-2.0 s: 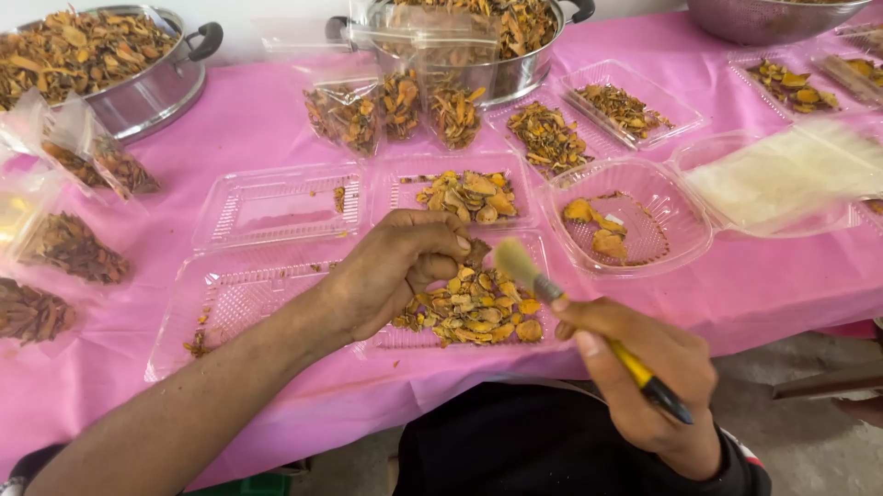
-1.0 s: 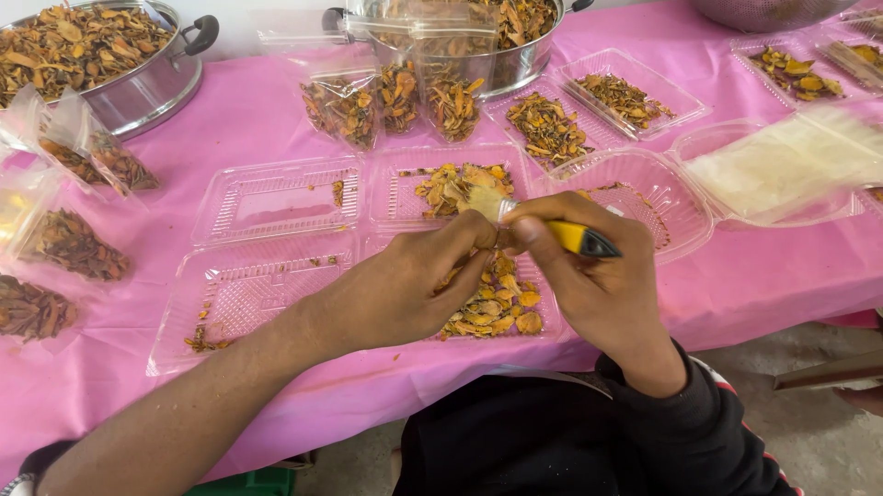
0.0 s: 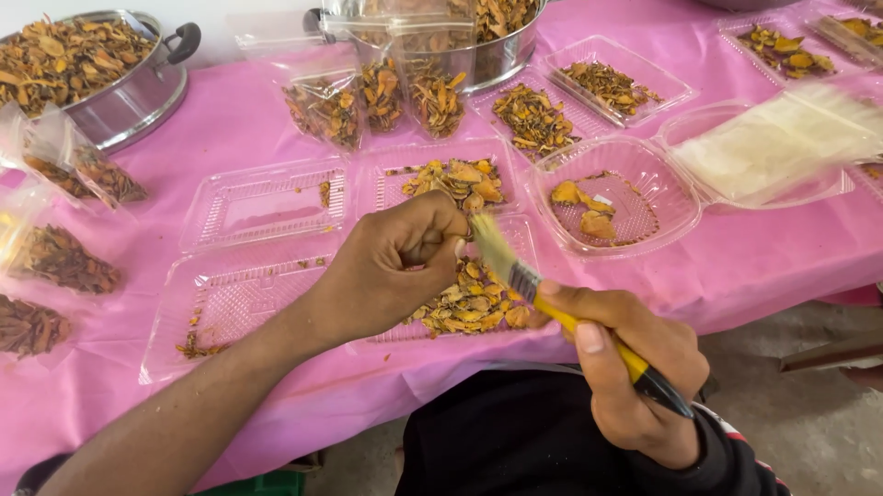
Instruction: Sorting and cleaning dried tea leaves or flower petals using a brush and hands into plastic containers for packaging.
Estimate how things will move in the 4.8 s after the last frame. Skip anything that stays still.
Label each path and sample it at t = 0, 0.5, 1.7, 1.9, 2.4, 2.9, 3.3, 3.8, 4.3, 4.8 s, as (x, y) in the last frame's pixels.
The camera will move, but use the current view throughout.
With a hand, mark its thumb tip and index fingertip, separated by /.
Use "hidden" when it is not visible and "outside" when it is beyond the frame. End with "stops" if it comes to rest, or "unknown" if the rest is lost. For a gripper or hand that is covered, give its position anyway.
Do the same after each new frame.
yellow-handled brush: (573, 320) (593, 317) (588, 168) (513, 196) (504, 207) (516, 209) (574, 273) (577, 248) (557, 288) (585, 285)
dried brownish slice: (470, 225) (471, 227) (544, 197) hidden hidden hidden hidden hidden hidden hidden
dried yellow slice: hidden hidden hidden hidden (474, 261) (476, 241) (462, 219) (460, 213) stops
left hand: (462, 243)/(450, 262) (462, 227)/(448, 249) (462, 272)/(466, 271) (468, 271)/(475, 267) (463, 266)/(459, 282) (466, 243)/(458, 257) (447, 237)/(433, 250) (440, 232)/(422, 251) (442, 222)/(431, 242) (453, 232)/(432, 255)
right hand: (587, 323)/(557, 289) (623, 344)/(609, 295) (559, 210)/(548, 198) (500, 248)/(485, 233) (486, 260)/(490, 254) (489, 226)/(492, 231) (605, 306)/(572, 250) (592, 254)/(565, 235) (589, 311)/(559, 271) (632, 293)/(588, 265)

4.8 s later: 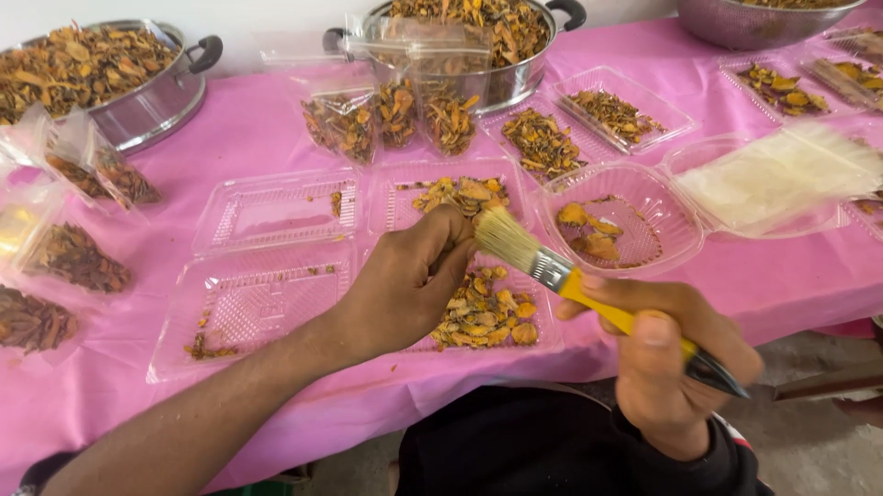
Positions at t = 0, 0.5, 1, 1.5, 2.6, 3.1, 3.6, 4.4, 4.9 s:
yellow-handled brush: (600, 300) (567, 308) (636, 273) (588, 279) (623, 263) (597, 307) (575, 301) (607, 266) (612, 199)
left hand: (469, 245)/(449, 266) (457, 250)/(448, 260) (456, 261)/(436, 266) (454, 268)/(436, 270) (460, 257)/(442, 261) (457, 255)/(439, 260) (464, 234)/(450, 254) (474, 251)/(469, 261) (474, 271)/(471, 268)
right hand: (648, 309)/(603, 281) (586, 327)/(551, 296) (672, 297)/(646, 259) (618, 294)/(583, 268) (653, 267)/(634, 237) (603, 310)/(580, 285) (596, 321)/(583, 282) (618, 278)/(583, 264) (574, 216)/(580, 193)

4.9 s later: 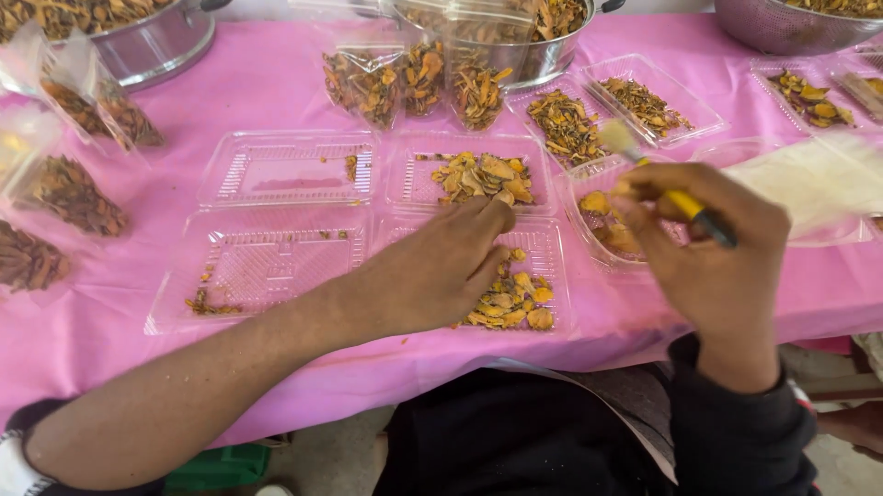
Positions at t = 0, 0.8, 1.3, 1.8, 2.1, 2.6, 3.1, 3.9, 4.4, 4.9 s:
yellow-handled brush: (665, 189) (540, 258) (570, 214) (627, 223) (655, 300) (649, 312) (596, 300) (630, 234) (589, 241) (568, 246)
dried orange-yellow slice: hidden hidden (524, 233) (513, 219) (509, 218) (510, 223) (500, 214) (509, 213) (539, 250) (522, 254)
left hand: (505, 251)/(502, 248) (456, 271)/(473, 265) (508, 239)/(504, 257) (500, 234)/(483, 244) (484, 242)/(465, 237) (483, 246)/(470, 239) (485, 225)/(467, 229) (486, 232)/(477, 236) (512, 238)/(506, 253) (514, 247)/(504, 264)
right hand: (620, 203)/(632, 179) (544, 315)/(533, 311) (519, 240)/(526, 229) (631, 238)/(583, 205) (690, 384)/(653, 291) (695, 328)/(629, 294) (627, 328)/(575, 284) (626, 253)/(595, 229) (535, 269)/(556, 255) (524, 271)/(536, 253)

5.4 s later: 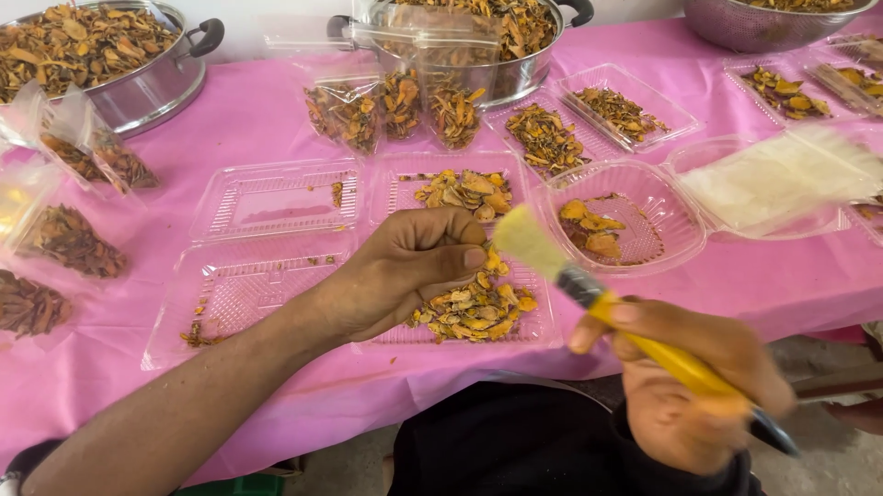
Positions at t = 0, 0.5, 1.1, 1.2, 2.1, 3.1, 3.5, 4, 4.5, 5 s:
yellow-handled brush: (632, 328) (609, 334) (549, 235) (561, 234) (509, 271) (531, 254) (529, 253) (527, 248) (564, 326) (587, 317)
dried orange-yellow slice: (494, 260) (497, 256) (502, 272) (512, 273) hidden hidden hidden hidden hidden hidden
dried yellow slice: hidden hidden hidden hidden hidden (498, 289) (499, 289) (488, 267) (474, 238) (479, 241)
left hand: (479, 256)/(470, 266) (484, 257)/(475, 266) (493, 278)/(481, 289) (496, 276)/(487, 286) (489, 309)/(492, 302) (496, 279)/(493, 296) (495, 282)/(491, 296) (478, 284)/(472, 285) (468, 264)/(444, 260) (466, 266)/(450, 262)
right hand: (713, 411)/(651, 315) (651, 349)/(597, 314) (496, 289)/(516, 250) (508, 283)/(527, 246) (505, 332)/(496, 330) (515, 289)/(497, 281) (505, 290)/(497, 274) (513, 267)/(496, 257) (576, 331)/(544, 303) (592, 336)/(576, 301)

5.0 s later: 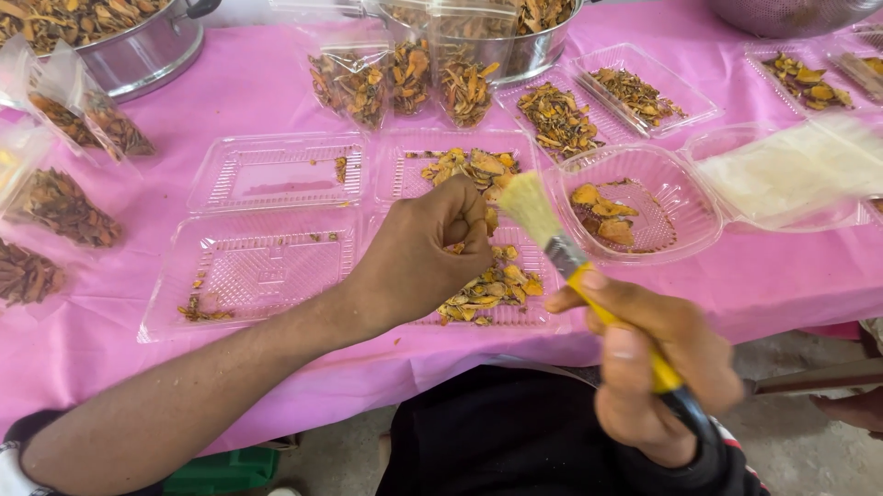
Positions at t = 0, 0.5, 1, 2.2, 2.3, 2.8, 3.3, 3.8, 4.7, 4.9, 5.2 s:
yellow-handled brush: (607, 303) (569, 327) (581, 240) (598, 311) (619, 337) (620, 246) (649, 201) (634, 236) (596, 230) (673, 269) (627, 300)
dried yellow slice: (490, 220) (484, 212) (488, 228) (496, 202) (493, 216) (498, 219) (497, 198) (497, 198) hidden hidden hidden
left hand: (477, 245)/(462, 240) (474, 228)/(454, 233) (491, 227)/(467, 242) (485, 236)/(478, 244) (480, 237)/(472, 246) (490, 234)/(478, 248) (507, 293)/(494, 290) (488, 297)/(471, 310) (489, 264)/(480, 271) (483, 275)/(473, 269) (481, 276)/(474, 267)
right hand: (613, 323)/(595, 286) (571, 331)/(550, 303) (553, 272)/(543, 244) (623, 322)/(591, 280) (622, 327)/(589, 292) (607, 270)/(584, 241) (596, 219)/(603, 204) (597, 257)/(586, 243) (593, 227)/(560, 229) (705, 296)/(643, 235) (656, 309)/(613, 278)

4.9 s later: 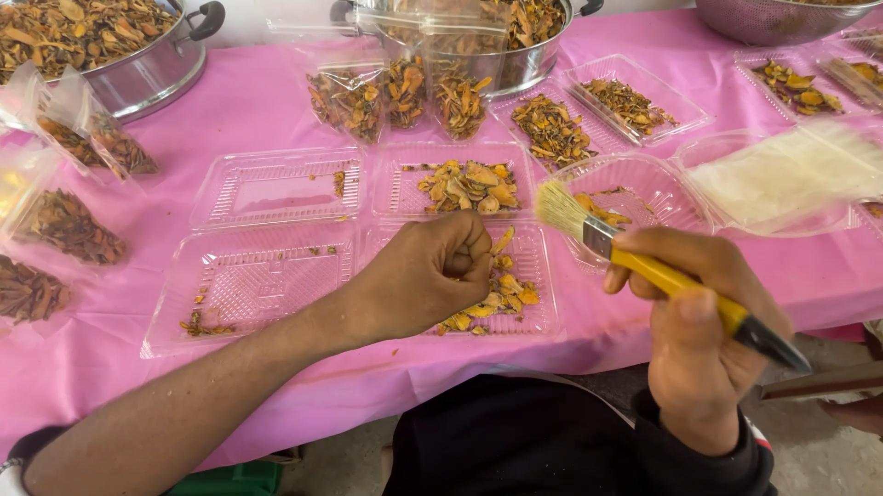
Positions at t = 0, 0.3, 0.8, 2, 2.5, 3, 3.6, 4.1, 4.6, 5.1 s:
yellow-handled brush: (660, 273) (617, 305) (672, 278) (606, 266) (575, 305) (540, 228) (660, 219) (588, 252) (545, 222) (567, 310)
narrow dried orange slice: (502, 241) (498, 246) (503, 243) (490, 232) (477, 229) (496, 242) (610, 227) hidden hidden hidden
dried pale yellow slice: hidden hidden hidden hidden hidden hidden hidden (500, 267) (503, 261) (483, 214)
left hand: (478, 283)/(468, 276) (476, 283)/(469, 275) (480, 285)/(466, 279) (471, 224)/(454, 246) (464, 227)/(455, 245) (492, 259)/(489, 261) (477, 307)/(460, 317) (484, 271)/(480, 282) (483, 268)/(475, 283) (464, 261)/(451, 260)
right hand: (689, 299)/(631, 241) (645, 312)/(603, 283) (699, 293)/(657, 258) (614, 278)/(588, 238) (580, 312)/(554, 292) (506, 243)/(508, 240) (639, 223)/(628, 221) (576, 258)/(556, 252) (514, 236)/(516, 248) (581, 307)/(570, 280)

